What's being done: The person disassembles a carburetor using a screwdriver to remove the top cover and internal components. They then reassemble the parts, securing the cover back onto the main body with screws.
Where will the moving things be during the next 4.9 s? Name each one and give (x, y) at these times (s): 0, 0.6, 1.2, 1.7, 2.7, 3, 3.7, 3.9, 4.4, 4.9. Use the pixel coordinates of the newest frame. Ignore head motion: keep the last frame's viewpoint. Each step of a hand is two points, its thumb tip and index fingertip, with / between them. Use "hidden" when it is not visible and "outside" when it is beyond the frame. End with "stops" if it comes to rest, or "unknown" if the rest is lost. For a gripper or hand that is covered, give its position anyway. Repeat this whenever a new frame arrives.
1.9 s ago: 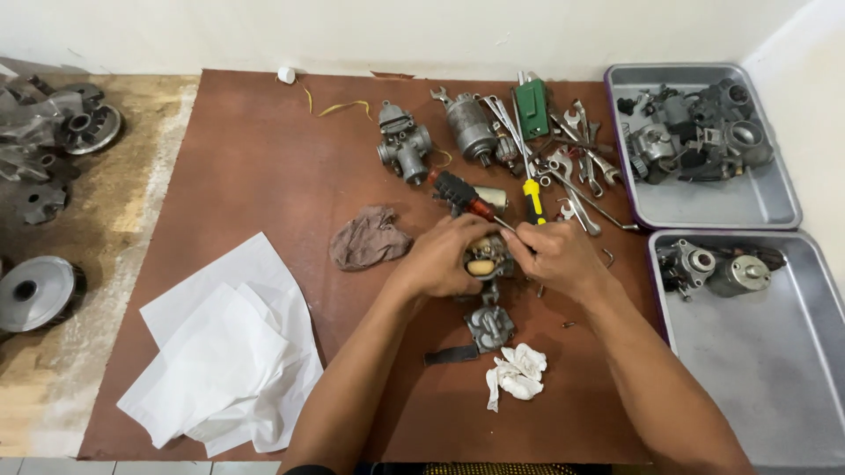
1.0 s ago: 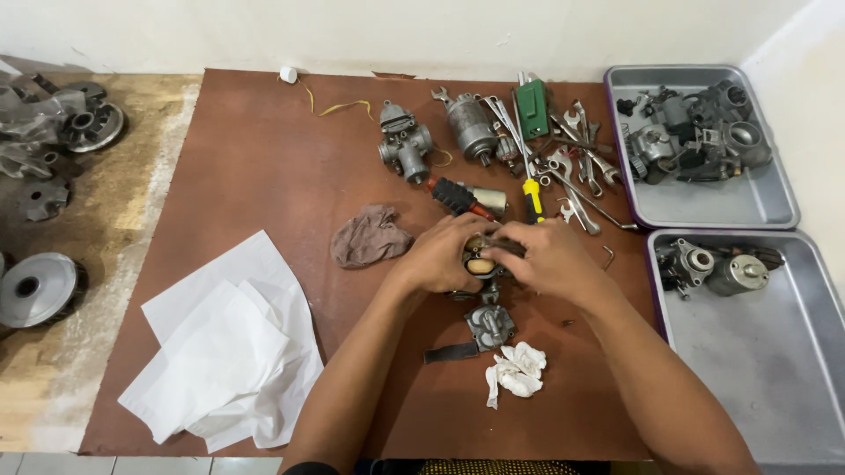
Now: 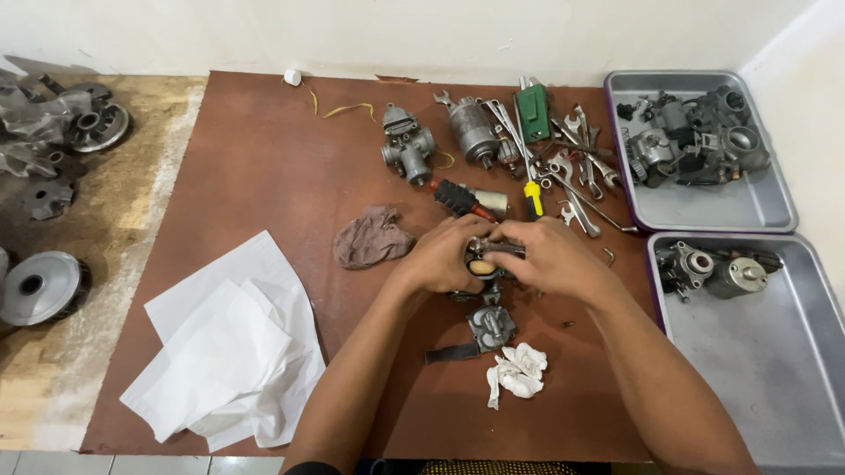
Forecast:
small dark metal wrench: (506, 247) (506, 251) (505, 246) (507, 249) (562, 249) (546, 280) (555, 266) (563, 266) (535, 286) (537, 279)
right hand: (496, 262)/(493, 245) (500, 259)/(487, 249) (501, 258)/(495, 248) (501, 258)/(492, 249) (550, 263)/(552, 257) (547, 300)/(551, 291) (544, 274)/(540, 268) (551, 278)/(549, 269) (529, 299)/(533, 288) (528, 295)/(531, 278)

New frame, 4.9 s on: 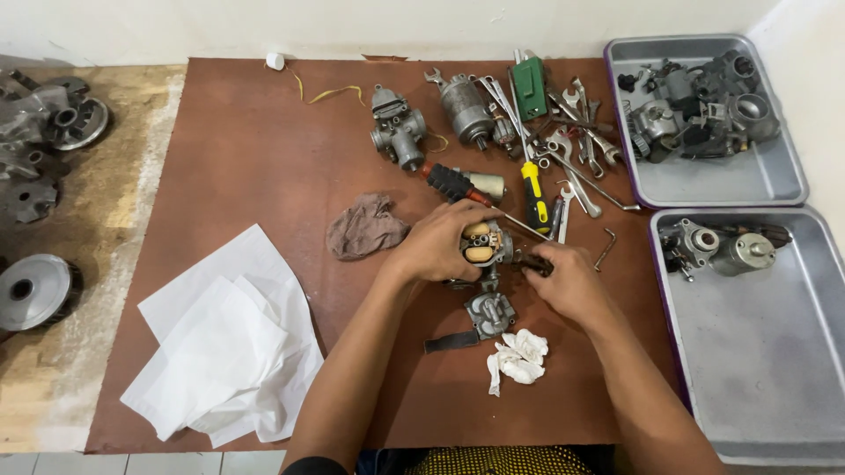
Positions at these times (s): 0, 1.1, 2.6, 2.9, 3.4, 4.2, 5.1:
small dark metal wrench: (536, 263) (557, 252) (519, 236) (520, 235) (521, 234) (516, 237) (504, 242)
left hand: (472, 275)/(497, 213) (473, 276)/(498, 213) (474, 276)/(496, 221) (473, 276)/(495, 222) (473, 275)/(494, 223) (476, 275)/(490, 230) (473, 274)/(491, 230)
right hand: (527, 279)/(530, 261) (526, 255)/(532, 244) (488, 244)/(489, 241) (491, 241)/(492, 240) (487, 241)/(489, 237) (492, 242)/(489, 239) (504, 245)/(488, 241)

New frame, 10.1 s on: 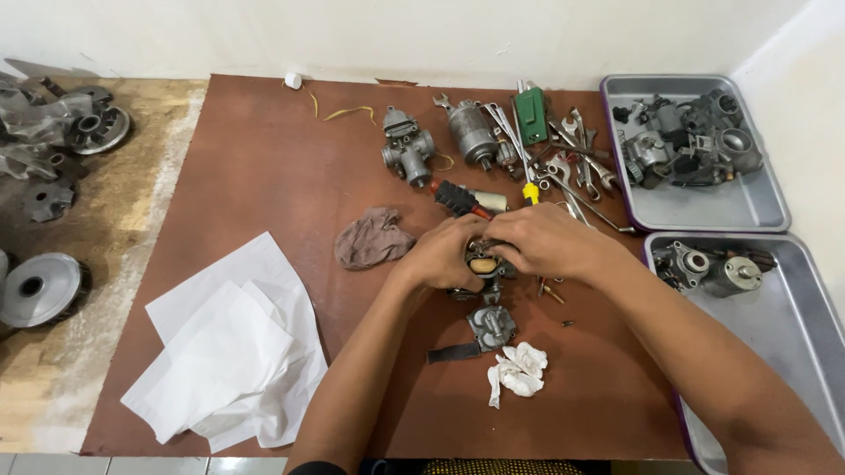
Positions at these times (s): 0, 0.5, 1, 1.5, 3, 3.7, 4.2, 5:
small dark metal wrench: (496, 244) (498, 244) (502, 244) (504, 239) (580, 258) (546, 304) (580, 281) (584, 294)
left hand: (475, 287)/(487, 248) (474, 286)/(492, 241) (475, 286)/(489, 244) (475, 287)/(491, 242) (478, 289)/(502, 230) stops
right hand: (498, 250)/(501, 247) (492, 252)/(503, 246) (502, 251)/(494, 248) (501, 243)/(499, 247) (566, 267)/(563, 259) (545, 318)/(537, 309) (575, 287)/(577, 280) (582, 308)/(594, 297)

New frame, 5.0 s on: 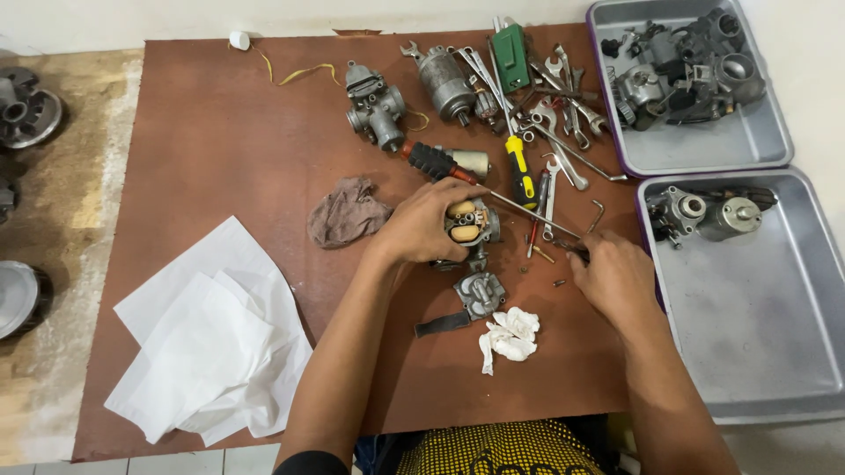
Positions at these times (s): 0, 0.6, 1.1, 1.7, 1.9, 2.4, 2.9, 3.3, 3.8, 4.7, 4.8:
small dark metal wrench: (574, 248) (573, 250) (550, 274) (549, 274) (550, 276) (559, 270) (533, 271) (518, 219) (496, 211) (536, 234) (540, 236)
right hand: (573, 263)/(584, 249) (563, 255)/(568, 242) (538, 274)/(532, 264) (532, 277)/(526, 267) (532, 280)/(525, 272) (549, 278)/(546, 263) (526, 276)/(527, 268) (491, 222)/(492, 213) (476, 217)/(470, 212) (554, 249)/(551, 238) (557, 253)/(556, 242)

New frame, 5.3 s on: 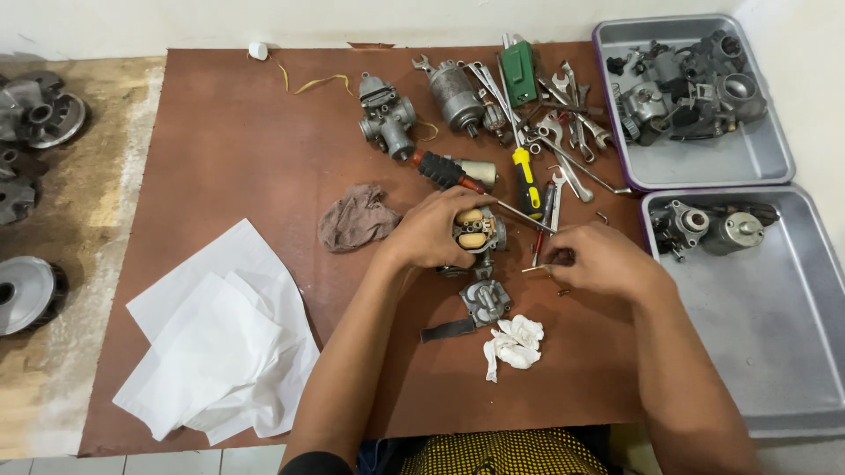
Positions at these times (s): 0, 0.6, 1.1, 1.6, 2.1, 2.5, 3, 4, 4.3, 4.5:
small dark metal wrench: (564, 257) (528, 223) hidden hidden hidden hidden hidden hidden (594, 273) (593, 273)
long brass jet tube: (535, 269) (493, 221) (483, 218) hidden hidden hidden hidden (548, 257) (519, 213) (489, 214)
left hand: (466, 262)/(491, 199) (466, 263)/(490, 200) (465, 260)/(488, 199) (465, 262)/(483, 214) (464, 260)/(483, 214) (463, 262)/(481, 214) (465, 261)/(480, 215) (467, 261)/(492, 199) stops
right hand: (557, 274)/(552, 262) (503, 223)/(517, 217) (492, 221)/(499, 206) (504, 225)/(504, 212) (495, 215)/(487, 220) (504, 214)/(498, 219) (484, 227)/(490, 225) (560, 263)/(561, 264) (532, 224)/(526, 212) (507, 218)/(497, 215)

